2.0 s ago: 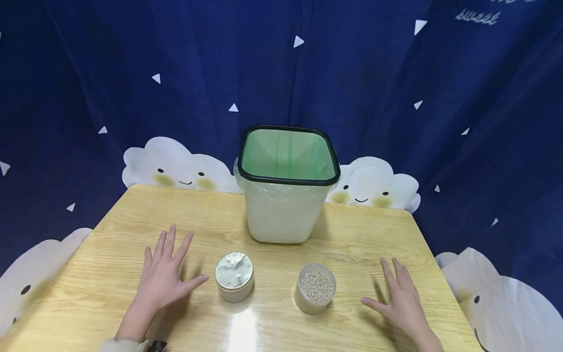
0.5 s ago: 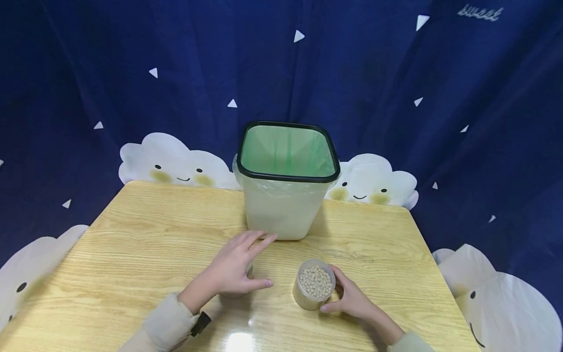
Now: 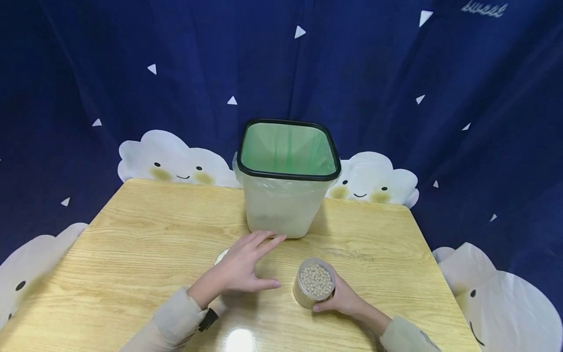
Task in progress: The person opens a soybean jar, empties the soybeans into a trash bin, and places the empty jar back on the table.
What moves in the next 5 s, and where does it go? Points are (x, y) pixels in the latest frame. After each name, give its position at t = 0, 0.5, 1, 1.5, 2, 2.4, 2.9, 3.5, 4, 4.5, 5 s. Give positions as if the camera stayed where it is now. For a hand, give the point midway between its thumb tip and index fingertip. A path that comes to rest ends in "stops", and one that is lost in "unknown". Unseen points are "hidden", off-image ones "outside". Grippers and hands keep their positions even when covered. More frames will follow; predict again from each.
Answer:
clear plastic soybean jar: (314, 286) (314, 286) (319, 282) (322, 284) (320, 281) (325, 274) (347, 271) (359, 267) stops
clear round plastic lid: (316, 279) (315, 277) (319, 275) (315, 279) (312, 275) (308, 263) (300, 260) (303, 267) (304, 278) (302, 288) (300, 290)
left hand: (286, 259) (298, 261) (316, 272) (323, 281) (319, 276) (317, 263) (309, 260) (310, 268) (310, 277) (309, 285) (310, 277)
right hand: (317, 282) (316, 282) (321, 279) (320, 282) (318, 279) (322, 272) (345, 269) (358, 266) stops

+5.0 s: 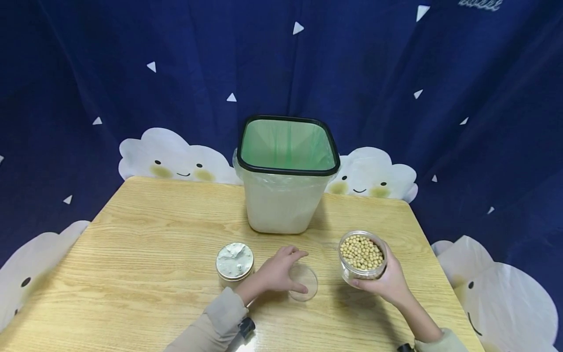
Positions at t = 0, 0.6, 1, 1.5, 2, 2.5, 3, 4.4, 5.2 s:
clear plastic soybean jar: (362, 259) (363, 258) (364, 258) (365, 257) (365, 256) (365, 254) (365, 253) (381, 191) (381, 144)
left hand: (310, 271) (310, 258) (306, 240) (295, 215) (278, 184) (261, 156) (253, 150) unknown

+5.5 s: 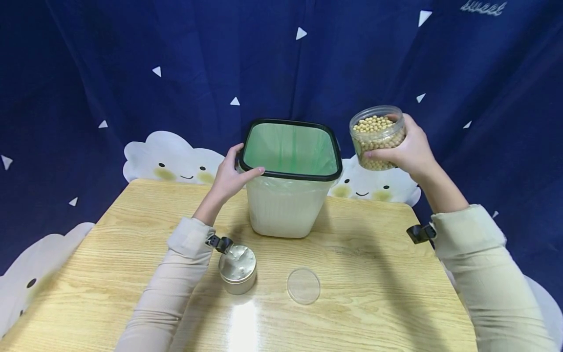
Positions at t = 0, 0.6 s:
clear plastic soybean jar: (378, 138) (363, 122)
right hand: (377, 137) (364, 121)

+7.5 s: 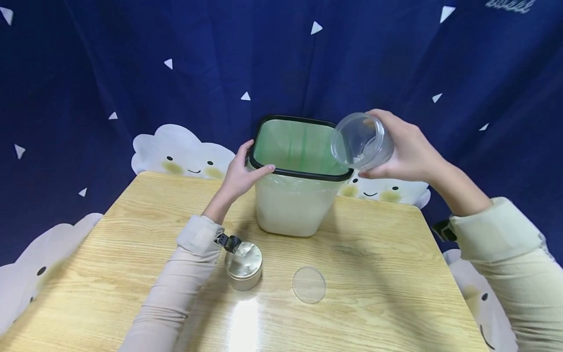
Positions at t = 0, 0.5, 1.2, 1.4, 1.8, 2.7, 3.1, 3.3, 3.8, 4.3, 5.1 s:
clear plastic soybean jar: (362, 142) (378, 177) (377, 210) (375, 216) (369, 235) (352, 264) (351, 268) (355, 271) stops
right hand: (364, 146) (379, 180) (376, 214) (373, 220) (369, 237) (354, 260) (352, 264) (356, 267) (360, 272) (370, 263) (367, 250)

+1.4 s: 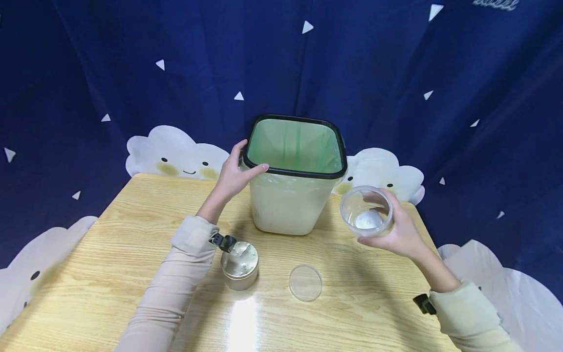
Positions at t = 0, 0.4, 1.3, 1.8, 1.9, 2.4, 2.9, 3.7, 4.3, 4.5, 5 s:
clear plastic soybean jar: (367, 212) (362, 231) (347, 261) (346, 265) (350, 268) stops
right hand: (366, 217) (363, 234) (349, 257) (347, 261) (351, 264) (356, 269) (365, 260) (361, 246) (325, 251) (314, 254) (297, 250)

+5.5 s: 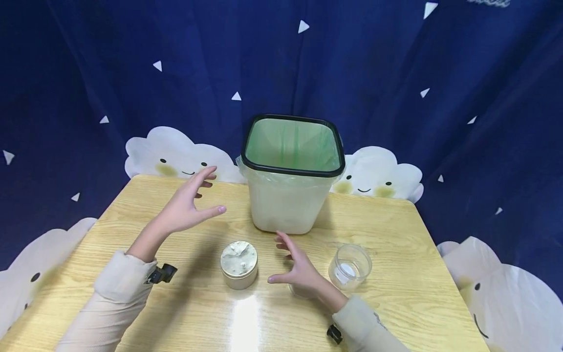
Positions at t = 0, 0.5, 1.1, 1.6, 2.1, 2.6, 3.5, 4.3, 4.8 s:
jar with silver metal lid: (239, 265) (239, 265) (239, 266) (239, 266) (245, 259) (247, 250) (248, 259) (249, 254) (249, 260)
left hand: (223, 187) (214, 208) (200, 220) (203, 230) (217, 235) (244, 247) (247, 257) (249, 253) (249, 260)
right hand: (275, 254) (261, 258) (245, 264) (239, 265) (246, 255) (248, 252) (249, 260) (252, 256) (250, 260)

